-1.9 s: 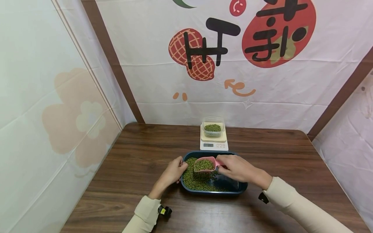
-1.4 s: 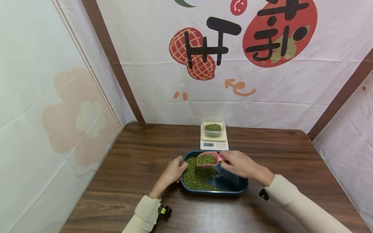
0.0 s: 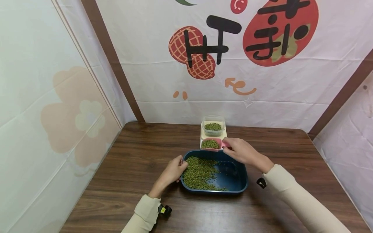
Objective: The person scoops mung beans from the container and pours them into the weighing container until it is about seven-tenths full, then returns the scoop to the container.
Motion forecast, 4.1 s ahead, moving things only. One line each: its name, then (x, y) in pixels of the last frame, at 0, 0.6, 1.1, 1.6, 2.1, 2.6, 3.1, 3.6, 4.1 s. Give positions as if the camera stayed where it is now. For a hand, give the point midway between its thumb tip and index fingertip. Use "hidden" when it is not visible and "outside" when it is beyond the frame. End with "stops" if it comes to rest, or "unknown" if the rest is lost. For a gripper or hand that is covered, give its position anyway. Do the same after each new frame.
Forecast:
pink plastic scoop: (213, 144) (215, 137) (217, 134) (219, 130) (220, 127) (221, 125) stops
right hand: (216, 148) (217, 142) (219, 138) (221, 135) (222, 132) (222, 130) stops

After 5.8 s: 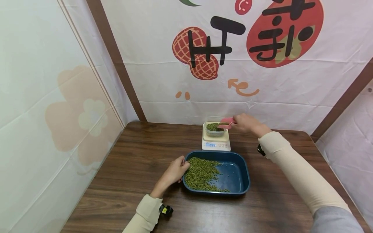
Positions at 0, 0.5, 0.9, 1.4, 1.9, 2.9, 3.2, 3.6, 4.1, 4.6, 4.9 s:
pink plastic scoop: (227, 123) (227, 123) (228, 123) (226, 123) (225, 123) (228, 127) (228, 131) (228, 136) (228, 143) (229, 150) (231, 153)
right hand: (226, 125) (227, 125) (227, 125) (226, 126) (225, 126) (228, 131) (230, 134) (230, 139) (230, 145) (232, 151) (233, 155)

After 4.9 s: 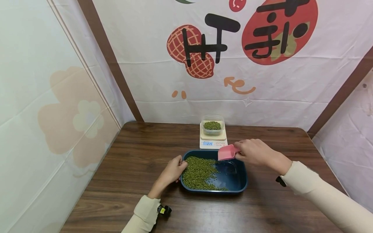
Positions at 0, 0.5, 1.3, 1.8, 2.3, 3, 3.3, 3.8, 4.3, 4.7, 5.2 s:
pink plastic scoop: (228, 152) (231, 157) (232, 160) (231, 160) (227, 160) (221, 159) (219, 160) (213, 159) (210, 160) (207, 159) (204, 160)
right hand: (230, 154) (234, 157) (232, 160) (231, 160) (227, 159) (222, 160) (219, 161) (214, 161) (210, 160) (207, 160) (204, 160)

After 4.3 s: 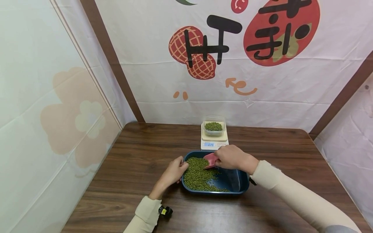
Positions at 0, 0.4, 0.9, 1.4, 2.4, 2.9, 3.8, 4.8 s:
pink plastic scoop: (211, 161) (208, 160) (205, 160) (201, 161) (200, 162) (200, 162) (198, 161) (206, 157)
right hand: (211, 161) (209, 161) (205, 161) (199, 163) (199, 164) (199, 164) (201, 162) (209, 159)

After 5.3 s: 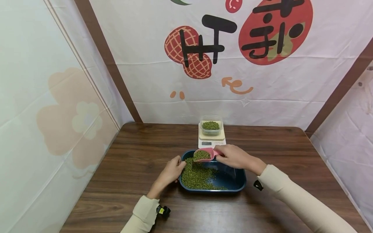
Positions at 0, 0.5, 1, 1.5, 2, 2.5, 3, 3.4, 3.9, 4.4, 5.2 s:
pink plastic scoop: (205, 155) (207, 149) (209, 143) (211, 137) (213, 130) (215, 127) (217, 124) (218, 123) (219, 122) stops
right hand: (210, 156) (211, 151) (213, 146) (213, 140) (216, 135) (216, 131) (218, 128) (219, 127) (220, 126) stops

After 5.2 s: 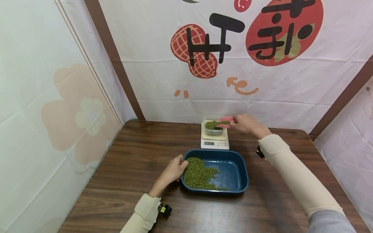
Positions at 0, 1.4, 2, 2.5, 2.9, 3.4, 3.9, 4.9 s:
pink plastic scoop: (226, 122) (225, 121) (225, 121) (227, 122) (227, 123) (226, 127) (225, 132) (233, 144)
right hand: (226, 124) (225, 123) (226, 124) (226, 124) (227, 126) (227, 130) (227, 135) (237, 146)

